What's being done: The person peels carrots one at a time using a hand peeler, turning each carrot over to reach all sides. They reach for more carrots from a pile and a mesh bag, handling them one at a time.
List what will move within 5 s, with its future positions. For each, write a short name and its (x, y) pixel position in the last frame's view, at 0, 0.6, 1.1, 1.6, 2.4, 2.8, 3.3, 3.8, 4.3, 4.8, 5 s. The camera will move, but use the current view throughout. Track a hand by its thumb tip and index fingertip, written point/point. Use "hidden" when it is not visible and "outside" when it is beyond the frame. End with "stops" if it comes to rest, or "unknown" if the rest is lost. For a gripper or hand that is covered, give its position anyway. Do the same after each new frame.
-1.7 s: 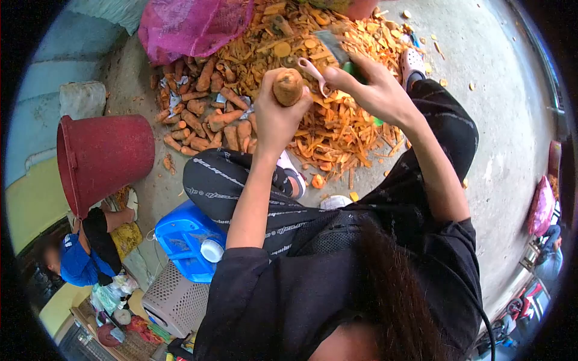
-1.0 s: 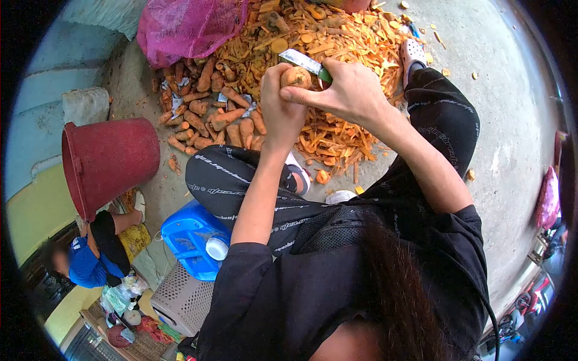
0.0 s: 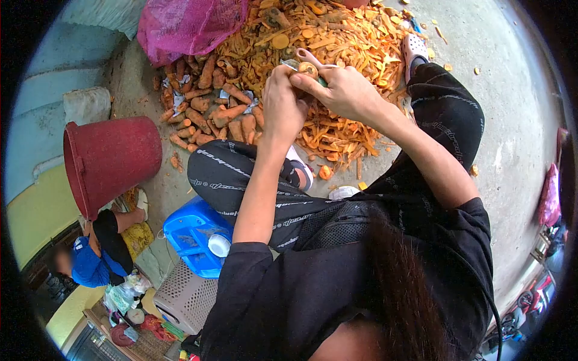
large thick carrot: (303, 79) (292, 91) (286, 90) (283, 87) (274, 79) (271, 81) stops
green-handled knife: (320, 80) (356, 42) (309, 77) (303, 74) (298, 77) (290, 81) (291, 86) (327, 58) (300, 72) (290, 88) (287, 90)
left hand: (306, 90)/(296, 77) (278, 65)/(286, 70) (265, 72)/(281, 70) (260, 76)/(274, 70) (244, 81)/(267, 65) (242, 86)/(264, 69) (242, 86)/(266, 71) (249, 77)/(265, 65) (256, 75)/(270, 66) (258, 81)/(268, 70) (256, 81)/(266, 69)
right hand: (297, 87)/(322, 89) outside/(324, 22) (283, 113)/(321, 76) (279, 111)/(304, 56) (271, 94)/(306, 72) (270, 97)/(303, 90) (271, 99)/(301, 93) (323, 19)/(306, 53) (275, 102)/(305, 63) (271, 102)/(299, 79) (272, 99)/(295, 79)

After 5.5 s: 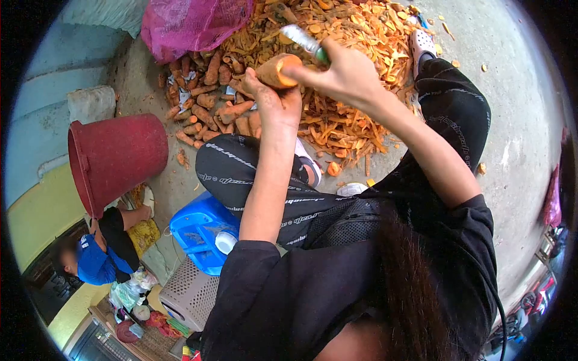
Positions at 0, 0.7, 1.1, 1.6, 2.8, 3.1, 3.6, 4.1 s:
large thick carrot: (275, 72) (271, 76) (270, 79) (276, 74) (301, 73) (317, 80) (305, 84) (306, 85)
green-handled knife: (320, 54) (302, 68) (312, 44) (339, 21) (325, 19) stops
pink Y-shaped peeler: (319, 56) (319, 56) (319, 56) (319, 56) (356, 36) (341, 53) (349, 19) hidden
left hand: (243, 70)/(266, 57) (246, 76)/(274, 59) (245, 68)/(266, 60) (240, 64)/(268, 57) (272, 57)/(295, 51) (294, 55)/(320, 53) (284, 65)/(302, 65) (286, 63)/(300, 64)
right hand: (288, 78)/(328, 66) (280, 84)/(312, 72) (291, 48)/(311, 49) (333, 33)/(341, 16) outside/(334, 4) (339, 0)/(328, 25) (323, 5)/(331, 4) outside

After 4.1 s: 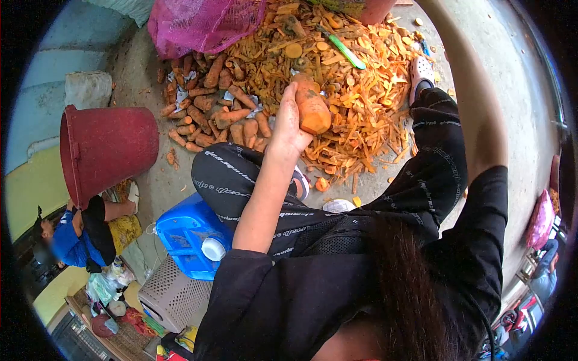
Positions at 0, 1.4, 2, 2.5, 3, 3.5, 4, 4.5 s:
large thick carrot: (310, 105) (324, 107) (325, 106) (337, 126) (331, 114) (316, 103) (317, 101) (349, 125)
pink Y-shaped peeler: hidden (339, 98) (341, 101) (350, 79) (370, 49) (345, 105) (342, 105) (367, 45)
left hand: (294, 81)/(307, 83) (308, 87)/(326, 83) (304, 88)/(325, 90) (319, 97)/(338, 85) (316, 93)/(333, 92) (298, 88)/(324, 84) (302, 92)/(327, 87) (329, 105)/(355, 108)
right hand: outside (336, 43)/(333, 60) (332, 52)/(331, 67) (344, 28)/(343, 43) (360, 7)/(368, 17) (341, 46)/(343, 61) (334, 49)/(338, 61) (376, 2)/(376, 11)

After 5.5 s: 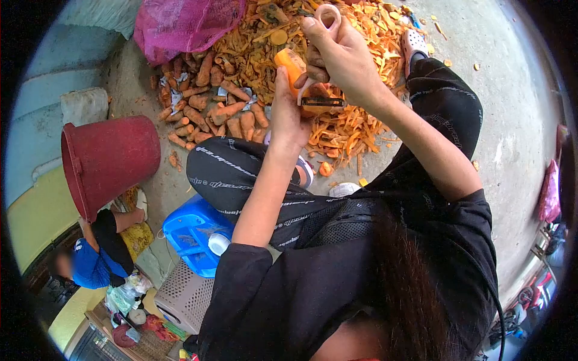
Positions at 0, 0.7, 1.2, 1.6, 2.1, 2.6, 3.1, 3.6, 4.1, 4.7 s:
large thick carrot: (298, 79) (297, 78) (328, 92) (295, 86) (293, 81) (300, 91) (294, 79) (324, 104) (300, 87) (294, 82)
pink Y-shaped peeler: (320, 72) (318, 73) (335, 18) (329, 44) (313, 76) (312, 75) (315, 77) (321, 41) (322, 35) (313, 74)
left hand: (276, 68)/(310, 70) (276, 74)/(305, 67) (304, 74)/(330, 76) (270, 67)/(297, 63) (276, 71)/(302, 63) (274, 72)/(310, 70) (272, 69)/(292, 82) (295, 76)/(327, 73) (276, 70)/(300, 65) (274, 70)/(296, 62)
right hand: (307, 22)/(318, 36) (297, 29)/(305, 41) outside outside (302, 25)/(312, 40) (295, 23)/(304, 33) (295, 30)/(304, 42) outside/(321, 5) outside (296, 25)/(308, 35)

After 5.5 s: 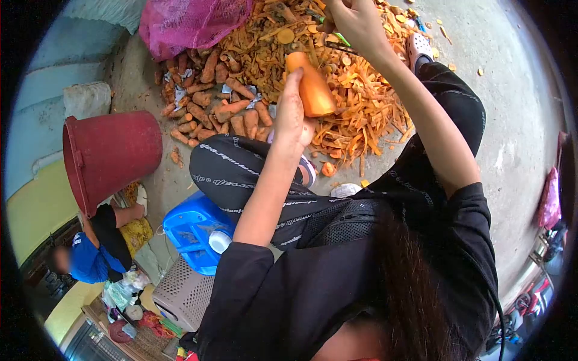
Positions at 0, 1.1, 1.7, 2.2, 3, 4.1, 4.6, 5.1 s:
large thick carrot: (311, 85) (303, 77) (322, 91) (316, 82) (333, 92) (314, 85) (306, 79) (328, 97)
pink Y-shaped peeler: (338, 25) (324, 79) (350, 14) (358, 32) (345, 27) (338, 17) (327, 75) (324, 42)
left hand: (296, 67)/(310, 69) (279, 71)/(307, 70) (300, 74)/(327, 76) (294, 64)/(319, 64) (307, 73)/(339, 77) (293, 69)/(315, 67) (284, 71)/(311, 68) (299, 76)/(329, 78)
right hand: outside (308, 26)/(318, 37) outside outside outside outside (318, 19)/(326, 32) outside/(321, 7)

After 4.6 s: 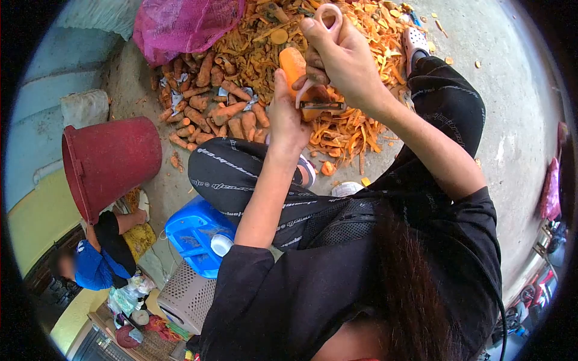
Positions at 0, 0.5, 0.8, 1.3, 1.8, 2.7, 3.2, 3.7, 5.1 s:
large thick carrot: (300, 80) (322, 97) (318, 91) (318, 92) (305, 86) (317, 94) (314, 87) stops
pink Y-shaped peeler: (319, 76) (316, 41) (318, 46) (323, 55) (327, 17) (322, 44) (327, 48) hidden (345, 14)
left hand: (277, 73)/(304, 68) (292, 77)/(323, 78) (290, 74)/(322, 74) (276, 73)/(316, 64) (280, 70)/(304, 67) (293, 74)/(319, 68) (291, 72)/(313, 64) (290, 69)/(314, 68) (293, 71)/(320, 73)
right hand: (307, 19)/(316, 32) outside/(311, 6) outside (310, 3)/(316, 15) outside outside/(322, 1) outside outside outside

